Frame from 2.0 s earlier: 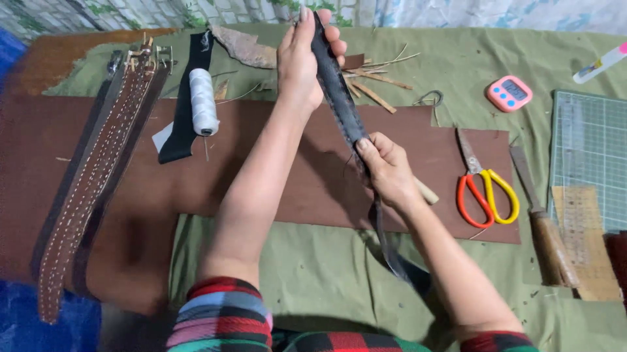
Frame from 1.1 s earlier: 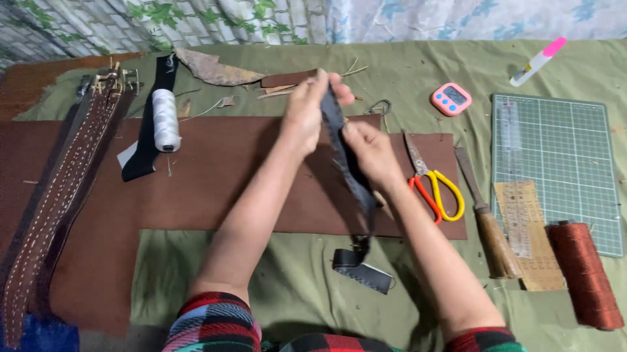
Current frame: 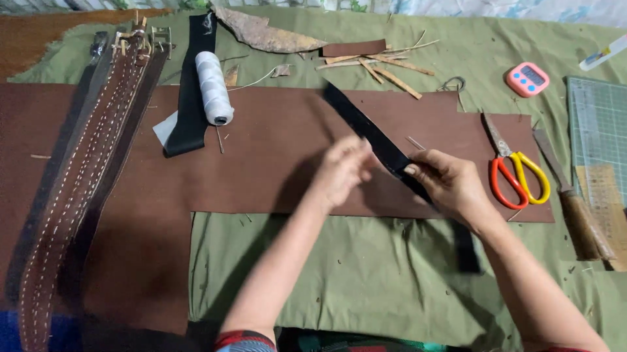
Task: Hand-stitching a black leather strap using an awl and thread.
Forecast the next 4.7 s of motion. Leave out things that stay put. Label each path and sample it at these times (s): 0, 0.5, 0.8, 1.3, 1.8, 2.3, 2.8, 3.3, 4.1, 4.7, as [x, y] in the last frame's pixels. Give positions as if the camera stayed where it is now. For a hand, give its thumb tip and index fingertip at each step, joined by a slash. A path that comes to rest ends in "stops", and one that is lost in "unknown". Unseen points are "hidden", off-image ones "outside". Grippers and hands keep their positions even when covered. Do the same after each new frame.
black leather strap: [404, 168] [397, 170] [402, 130] [391, 136] [388, 136] [397, 138] [400, 150] [387, 137] [387, 129] [383, 128]
wooden-handled awl: [421, 148] [421, 148] [421, 148] [421, 148] [421, 148] [421, 148] [421, 148] [434, 143] [393, 145] [395, 144]
left hand: [367, 146]/[366, 147] [377, 168]/[378, 167] [383, 127]/[388, 129] [388, 137]/[386, 131] [387, 139]/[388, 130] [389, 140]/[388, 135] [392, 141]/[391, 137] [369, 127]/[366, 123] [376, 126]/[372, 126] [378, 126]/[374, 125]
right hand: [408, 170]/[408, 158] [402, 182]/[406, 164] [411, 135]/[410, 129] [396, 142]/[396, 133] [396, 143]/[396, 139] [394, 142]/[401, 136] [420, 131]/[417, 135] [443, 156]/[436, 149] [400, 155]/[387, 135] [402, 151]/[387, 131]

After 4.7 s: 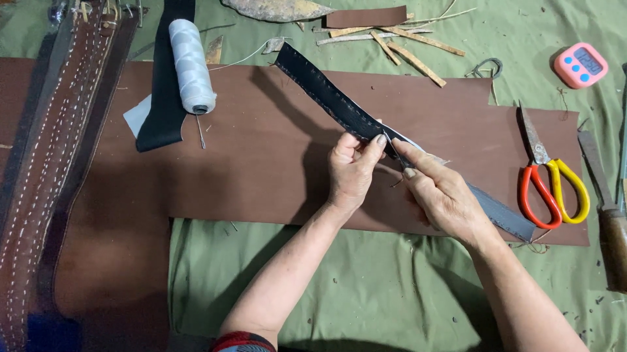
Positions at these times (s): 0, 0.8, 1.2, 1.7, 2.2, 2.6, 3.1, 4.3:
black leather strap: [392, 139] [388, 133] [395, 138] [393, 143] [382, 144] [383, 146] [388, 134] [397, 198]
wooden-handled awl: [405, 164] [401, 164] [401, 164] [397, 166] [394, 163] [401, 167] [396, 176] [364, 214]
thin brown thread: [396, 184] [390, 185] [377, 186] [360, 188] [344, 190] [365, 205] hidden [425, 192]
left hand: [386, 137]/[380, 135] [386, 135]/[380, 133] [383, 139]/[385, 135] [383, 143]/[385, 139] [382, 141]/[381, 135] [378, 139]/[383, 132] [374, 140]/[370, 137] [379, 182]/[395, 185]
right hand: [413, 173]/[396, 145] [408, 172]/[391, 143] [403, 181]/[394, 139] [394, 171]/[385, 136] [394, 164]/[383, 136] [394, 166]/[380, 144] [383, 177]/[387, 145] [439, 204]/[436, 199]

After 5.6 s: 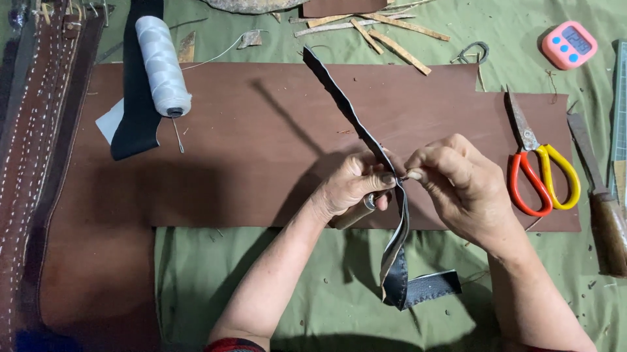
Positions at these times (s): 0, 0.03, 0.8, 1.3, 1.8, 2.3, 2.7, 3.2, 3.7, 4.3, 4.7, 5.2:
black leather strap: [399, 186] [399, 186] [398, 180] [407, 186] [382, 145] [378, 135] [369, 130] [364, 126] [358, 126] [359, 114] [351, 110] [372, 132]
wooden-handled awl: [362, 207] [362, 206] [366, 207] [377, 221] [379, 183] [371, 172] [364, 176] [370, 168] [367, 169] [364, 176] [382, 169] [419, 166]
thin brown thread: [406, 177] [404, 176] [405, 159] [407, 168] [373, 129] [362, 120] hidden hidden hidden hidden hidden [383, 146]
left hand: [396, 181]/[402, 172] [396, 179]/[402, 172] [389, 171]/[394, 163] [411, 181]/[414, 167] [373, 139]/[373, 130] [359, 129]/[360, 121] [342, 123]/[342, 112] [342, 123]/[343, 112] [336, 119]/[341, 117] [344, 118]/[340, 110] [314, 113]/[321, 102] [359, 132]/[366, 113]
right hand: [416, 169]/[412, 169] [417, 169]/[412, 168] [415, 168]/[414, 168] [401, 159]/[401, 163] [436, 198]/[434, 202] [370, 175]/[365, 164] [357, 185]/[355, 172] [362, 171]/[360, 161] [365, 169]/[356, 172] [359, 179]/[351, 174] [378, 171]/[370, 167] [389, 153]/[394, 139]

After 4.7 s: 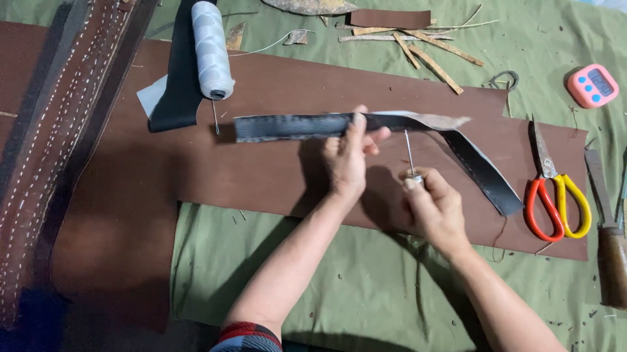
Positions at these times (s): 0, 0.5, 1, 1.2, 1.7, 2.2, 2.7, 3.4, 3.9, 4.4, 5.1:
black leather strap: [392, 121] [417, 143] [416, 145] [417, 147] [402, 143] [419, 156] [428, 159] [430, 160] [424, 164] [413, 156] [412, 164]
wooden-handled awl: [414, 181] [456, 181] [456, 191] [452, 205] [461, 191] [470, 178] [473, 182] [466, 182] [459, 180] [452, 176] [458, 179]
thin brown thread: hidden [422, 158] [422, 167] [418, 174] [345, 194] [355, 206] [402, 209] [404, 207] [406, 205] [391, 183] hidden
left hand: [357, 119]/[362, 110] [406, 141]/[414, 125] [398, 139]/[408, 127] [398, 140]/[406, 128] [371, 126]/[385, 122] [397, 142]/[411, 135] [436, 167]/[435, 156] [426, 167]/[426, 166] [408, 150]/[411, 150] [386, 132]/[390, 132] [393, 138]/[400, 130]
right hand: [410, 182]/[402, 178] [429, 166]/[434, 154] [432, 184]/[430, 180] [421, 219]/[417, 216] [477, 184]/[474, 179] [438, 157]/[453, 146] [445, 162]/[449, 158] [438, 170]/[442, 164] [438, 184]/[439, 168] [425, 178]/[433, 151] [431, 181]/[434, 177]

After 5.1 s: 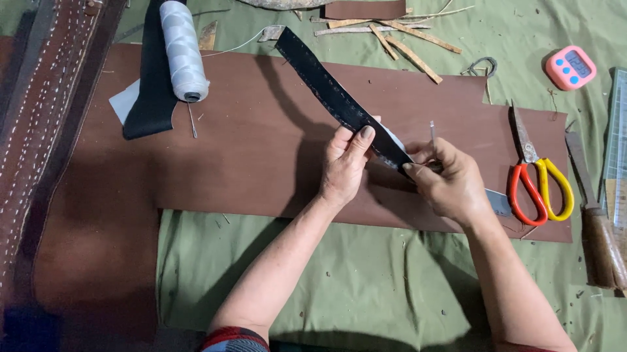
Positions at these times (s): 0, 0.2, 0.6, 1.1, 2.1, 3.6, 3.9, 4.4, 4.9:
black leather strap: [390, 152] [392, 150] [398, 153] [396, 153] [405, 163] [447, 156] [447, 153] [447, 160] [451, 163]
left hand: [369, 127]/[376, 118] [374, 128]/[378, 115] [388, 137]/[388, 127] [384, 137]/[382, 142] [405, 146]/[408, 132] [451, 127]/[450, 143] [440, 134]/[435, 151] [445, 134]/[438, 150] [448, 133]/[439, 151]
right hand: [409, 167]/[412, 163] [412, 168]/[420, 160] [414, 154]/[415, 157] [410, 155]/[411, 158] [424, 150]/[417, 143] [463, 142]/[458, 139] [468, 140]/[464, 140] [467, 146]/[461, 149] [467, 146]/[463, 150]

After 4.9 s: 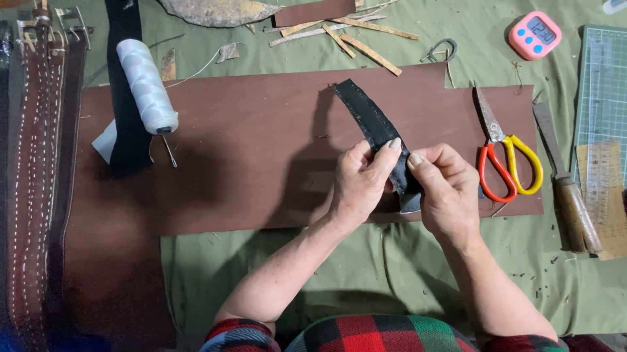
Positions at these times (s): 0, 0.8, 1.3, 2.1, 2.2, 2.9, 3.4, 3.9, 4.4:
black leather strap: [402, 172] [402, 170] [402, 168] [393, 151] [392, 152] [388, 152] [391, 155] [397, 173] [397, 169]
left hand: [395, 145]/[392, 160] [400, 144]/[397, 159] [397, 144]/[392, 162] [393, 157]/[391, 171] [393, 157]/[391, 171] [391, 159]/[390, 166] [391, 160]/[391, 170] [379, 144]/[393, 171] [394, 152]/[411, 179]
right hand: [413, 156]/[411, 159] [415, 158]/[410, 167] [414, 157]/[409, 166] [414, 163]/[408, 176] [412, 163]/[407, 177] [414, 163]/[406, 165] [414, 169]/[408, 181] [409, 168]/[408, 168] [407, 183]/[389, 179]

